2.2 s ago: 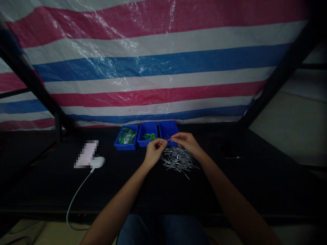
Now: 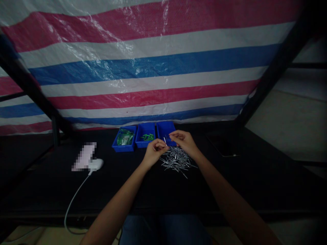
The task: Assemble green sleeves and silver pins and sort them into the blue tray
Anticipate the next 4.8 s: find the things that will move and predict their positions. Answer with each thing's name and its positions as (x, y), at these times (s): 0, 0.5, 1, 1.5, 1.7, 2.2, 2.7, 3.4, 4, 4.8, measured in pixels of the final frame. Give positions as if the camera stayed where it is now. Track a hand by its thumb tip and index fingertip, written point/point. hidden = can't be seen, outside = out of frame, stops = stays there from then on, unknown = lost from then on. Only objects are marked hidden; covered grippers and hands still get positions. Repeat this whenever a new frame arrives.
silver pin: (165, 142) (168, 145) (167, 142) (163, 144) (164, 144) (165, 144) (172, 134) hidden hidden hidden
left hand: (170, 148)/(166, 146) (170, 151)/(169, 150) (166, 146)/(165, 145) (164, 142)/(163, 139) (165, 143)/(164, 140) (165, 143)/(164, 139) (144, 146)/(143, 142) (86, 151)/(85, 147) (164, 132)/(167, 132) (172, 142)/(173, 139)
right hand: (170, 137)/(169, 136) (167, 141)/(166, 141) (168, 140)/(171, 146) (164, 148)/(165, 152) (164, 150)/(164, 153) (164, 150)/(166, 151) (173, 137)/(174, 139) (167, 160)/(167, 156) (167, 153)/(166, 154) (173, 134)/(173, 136)

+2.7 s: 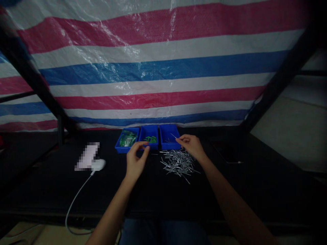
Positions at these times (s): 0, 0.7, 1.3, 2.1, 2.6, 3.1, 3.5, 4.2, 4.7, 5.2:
left hand: (147, 148)/(147, 143) (89, 150)/(88, 146) (168, 135)/(171, 135) (175, 145)/(176, 142) (174, 144)/(174, 142) (169, 140)/(167, 134) (170, 141)/(169, 136) (173, 141)/(173, 142) (176, 145)/(172, 142) (177, 146)/(174, 144)
right hand: (176, 140)/(177, 142) (169, 163)/(169, 159) (170, 156)/(169, 156) (177, 137)/(177, 139) (178, 136)/(178, 138) (172, 146)/(171, 146) (171, 146)/(171, 147) (173, 145)/(173, 145) (176, 138)/(174, 137) (176, 137)/(176, 137)

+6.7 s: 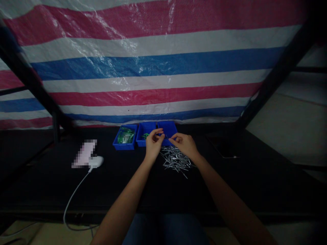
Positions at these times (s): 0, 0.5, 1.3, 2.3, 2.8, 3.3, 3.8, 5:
silver pin: hidden hidden (166, 142) (172, 136) (167, 136) (167, 140) (171, 138) (172, 135)
left hand: (165, 135)/(163, 130) (165, 135)/(163, 130) (165, 135)/(164, 132) (173, 140)/(173, 137) (166, 135)/(166, 133) (169, 137)/(168, 133) (171, 138)/(171, 136) (174, 141)/(171, 139)
right hand: (170, 140)/(171, 141) (169, 153)/(167, 151) (167, 146)/(166, 147) (176, 132)/(175, 132) (169, 139)/(169, 141) (165, 144)/(167, 147) (167, 142)/(167, 143) (177, 132)/(173, 129)

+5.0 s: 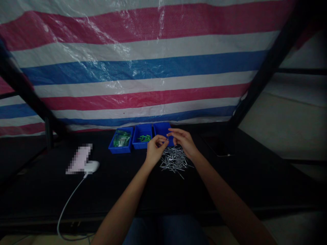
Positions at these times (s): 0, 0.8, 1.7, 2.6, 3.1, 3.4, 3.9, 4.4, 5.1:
silver pin: hidden hidden hidden hidden (161, 149) (166, 139) (166, 139) (163, 138) (163, 140)
left hand: (169, 142)/(167, 140) (163, 138)/(161, 137) (67, 163)/(68, 161) (93, 152)/(94, 150) (155, 133)/(157, 134) (167, 144)/(167, 140) (165, 143)/(166, 142) (161, 139)/(160, 136) (163, 140)/(164, 140)
right hand: (172, 134)/(168, 130) (167, 139)/(165, 139) (168, 139)/(168, 138) (164, 156)/(161, 155) (162, 150)/(162, 151) (168, 138)/(166, 138) (170, 135)/(167, 134) (167, 140)/(165, 140) (164, 143)/(163, 143)

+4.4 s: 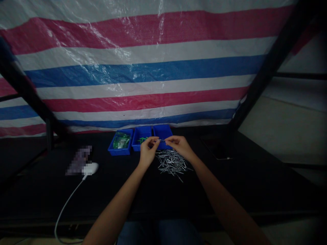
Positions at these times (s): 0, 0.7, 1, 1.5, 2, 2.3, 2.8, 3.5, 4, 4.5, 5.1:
smartphone: (79, 160) (79, 160) (79, 160) (79, 160) (79, 160) (79, 160) (80, 158) hidden hidden (82, 156) (83, 155)
left hand: (160, 141)/(160, 138) (162, 142)/(163, 143) (167, 146)/(166, 144) (165, 146)/(163, 144) (162, 142)/(161, 140) (142, 144)/(140, 140) (86, 158)/(69, 155) unknown
right hand: (166, 142)/(164, 142) (164, 145)/(163, 145) (169, 137)/(167, 136) (169, 139)/(168, 137) (162, 152)/(162, 150) (162, 148)/(162, 147) (167, 141)/(166, 140) (166, 143)/(164, 143) (164, 157)/(163, 155) (164, 156)/(163, 156) (162, 152)/(161, 152)

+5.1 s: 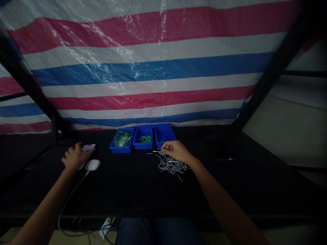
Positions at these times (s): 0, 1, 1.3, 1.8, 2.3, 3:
smartphone: (86, 152) (80, 158) stops
silver pin: (160, 150) (164, 141) (164, 139) (161, 144) (163, 142) (166, 141)
left hand: (95, 147)/(81, 143) (166, 145)/(166, 144) (163, 143)/(163, 142) (162, 141)/(162, 141) (164, 143)/(163, 143) (169, 149)/(164, 146)
right hand: (163, 151)/(162, 151) (167, 139)/(165, 139) (167, 140)/(167, 141) (161, 147)/(161, 149) (163, 144)/(162, 144) (167, 139)/(165, 137)

